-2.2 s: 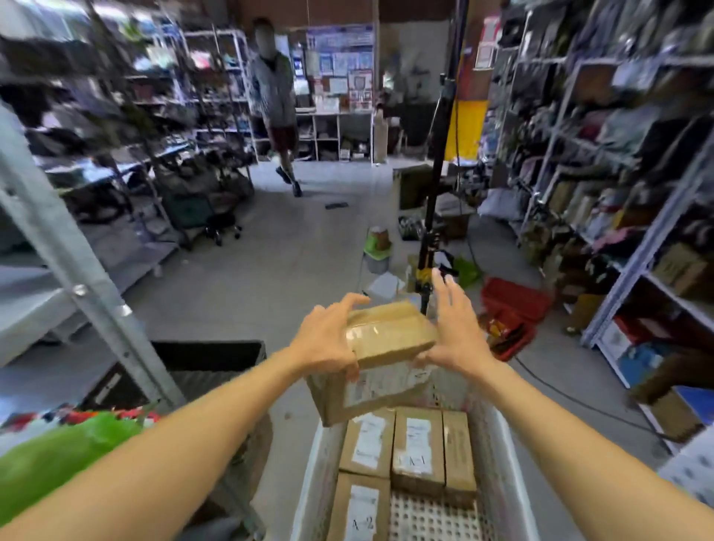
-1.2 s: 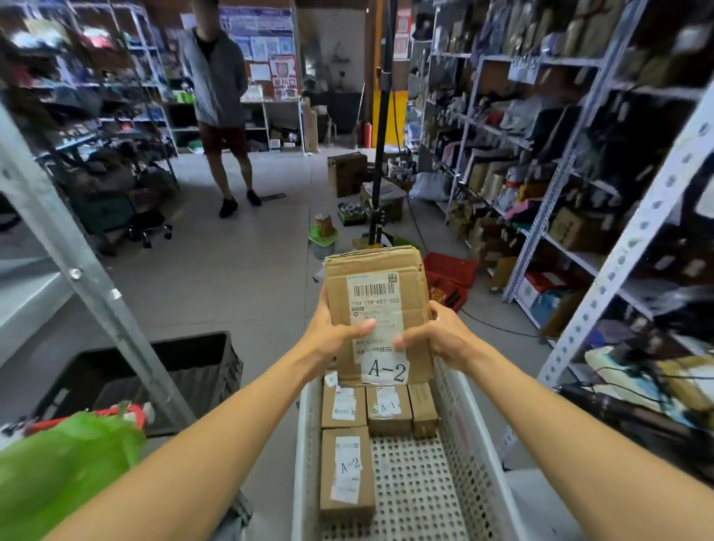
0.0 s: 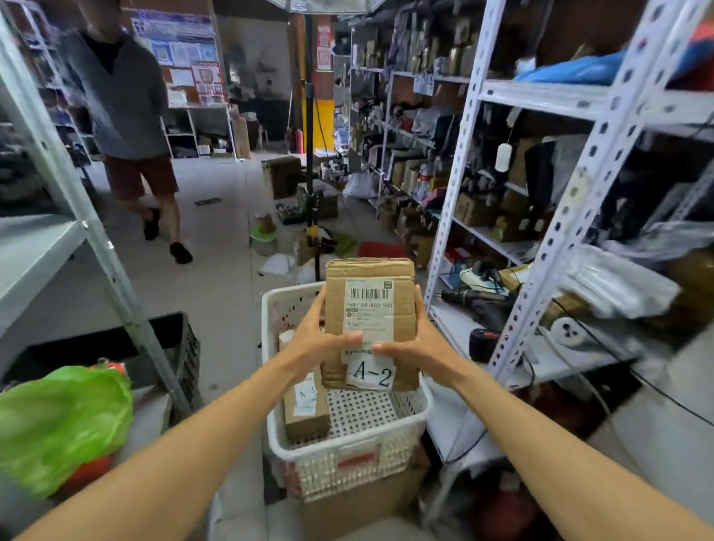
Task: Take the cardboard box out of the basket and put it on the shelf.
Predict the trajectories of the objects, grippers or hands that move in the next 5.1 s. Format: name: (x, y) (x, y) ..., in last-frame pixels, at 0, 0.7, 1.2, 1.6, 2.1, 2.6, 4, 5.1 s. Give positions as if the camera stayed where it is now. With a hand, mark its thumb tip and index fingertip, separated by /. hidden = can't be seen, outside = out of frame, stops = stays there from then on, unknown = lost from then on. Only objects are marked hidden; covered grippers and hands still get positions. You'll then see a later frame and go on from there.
worn cardboard box with barcode and A-2 label: (370, 323) outside hidden hidden hidden hidden hidden hidden
left hand: (365, 341)/(340, 289) outside/(706, 461) unknown
right hand: (372, 355)/(408, 288) outside unknown

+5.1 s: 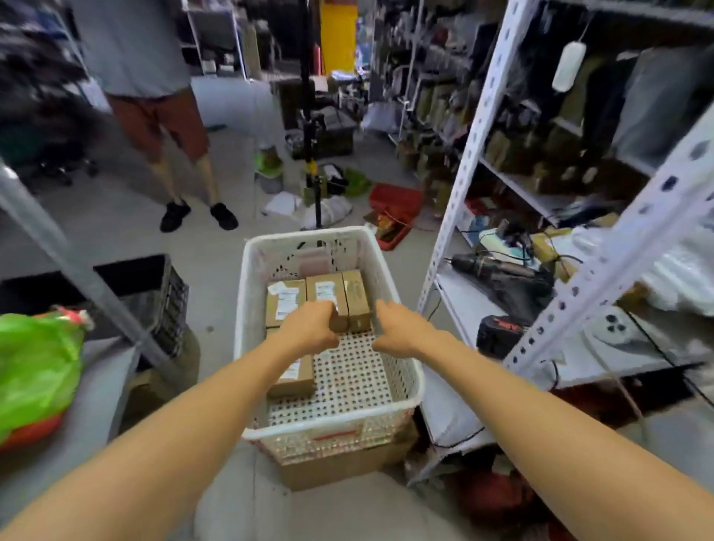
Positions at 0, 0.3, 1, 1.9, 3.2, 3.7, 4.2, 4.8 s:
narrow A-2 cardboard box with yellow tape: (356, 299) (356, 299) (353, 286) (311, 212) (302, 215) (329, 231) (427, 308) outside
left hand: (335, 339)/(334, 318) (320, 302)/(319, 285) (321, 318)/(320, 306) (285, 233)/(275, 221) (254, 247)/(238, 226) (300, 252)/(280, 228) (354, 259)/(355, 267) outside
right hand: (376, 341)/(379, 320) (354, 305)/(354, 295) (346, 309)/(360, 291) (336, 233)/(330, 210) (332, 254)/(329, 213) (363, 277)/(358, 232) (463, 369)/(466, 315) outside

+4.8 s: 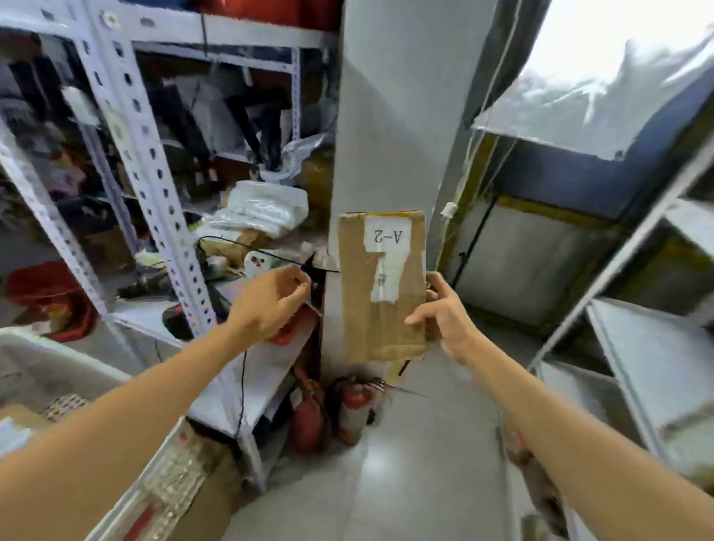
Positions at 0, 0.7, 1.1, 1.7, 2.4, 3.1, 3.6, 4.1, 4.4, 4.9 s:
narrow A-2 cardboard box with yellow tape: (382, 286) (683, 256) (704, 215) (658, 298) (679, 352) (697, 360) (685, 334) (678, 336) (688, 350) (712, 351)
left hand: (311, 281)/(309, 288) (593, 252)/(581, 247) (636, 223)/(625, 220) (612, 270)/(610, 271) (623, 316)/(622, 312) (634, 314)/(637, 311) (612, 296)/(607, 289) (611, 299)/(606, 293) (603, 300)/(598, 293) (557, 294)/(547, 281)
right hand: (406, 324)/(407, 285) (673, 290)/(696, 278) (705, 249)/outside (653, 323)/(685, 330) (661, 374)/(699, 383) (639, 369)/(669, 391) (661, 329)/outside (678, 332)/outside (699, 350)/outside (611, 319)/(624, 298)

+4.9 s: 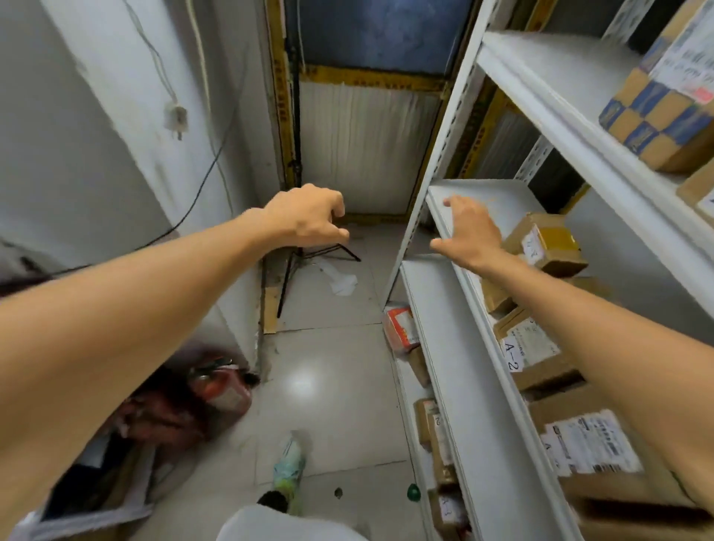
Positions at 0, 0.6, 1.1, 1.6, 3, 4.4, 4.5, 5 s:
left hand: (353, 232)/(344, 211) outside unknown
right hand: (431, 241)/(445, 206) outside unknown

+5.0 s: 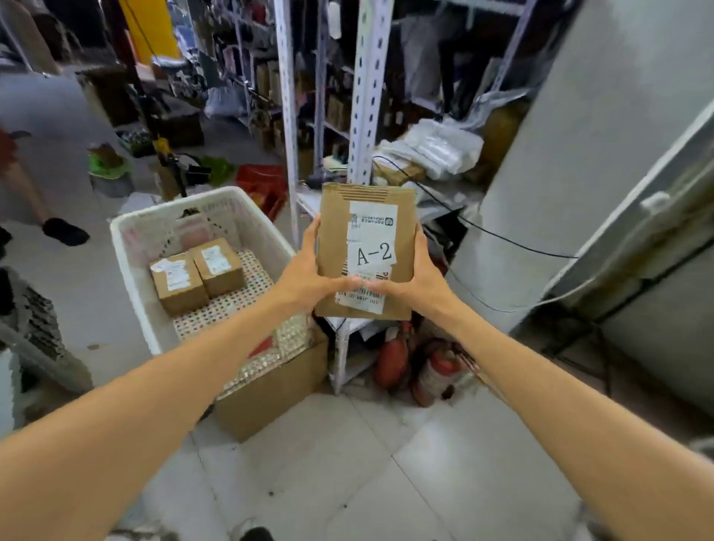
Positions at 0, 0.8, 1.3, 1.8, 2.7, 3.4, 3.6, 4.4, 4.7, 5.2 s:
cardboard box with A-2 on long white label: (366, 252) outside outside outside outside outside outside hidden hidden hidden
left hand: (368, 281)/(324, 212) outside outside outside outside outside outside (363, 261)/(355, 239) (237, 294)/(220, 275) (185, 247)/(172, 233)
right hand: (364, 282)/(412, 217) outside outside outside outside outside outside (394, 260)/(392, 233) (273, 275)/(264, 245) (225, 231)/(219, 210)

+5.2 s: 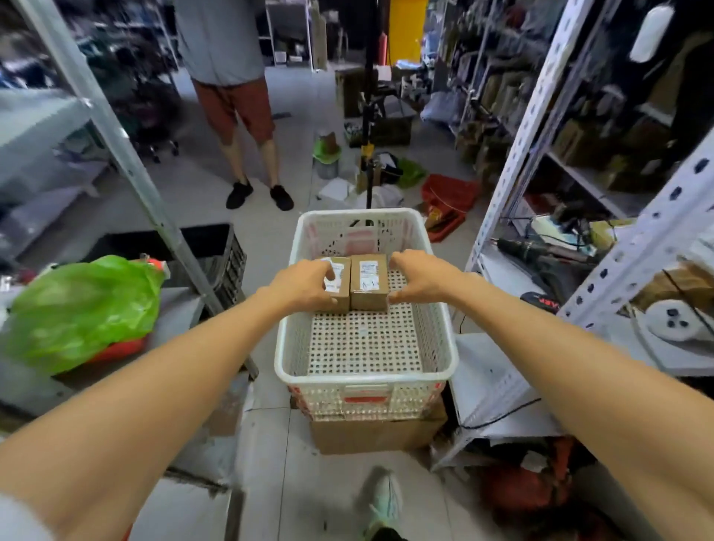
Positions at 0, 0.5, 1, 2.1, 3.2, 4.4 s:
cardboard box with A-1 label: (369, 280) (369, 280) (369, 280) (375, 315) (367, 285) hidden
left hand: (337, 300)/(333, 276) (345, 254)/(341, 238) (341, 259)/(340, 247) (367, 321)/(354, 302) (343, 314)/(333, 238) unknown
right hand: (385, 298)/(389, 266) (390, 250)/(389, 235) (366, 261)/(374, 252) (368, 320)/(391, 307) (354, 306)/(410, 259) unknown

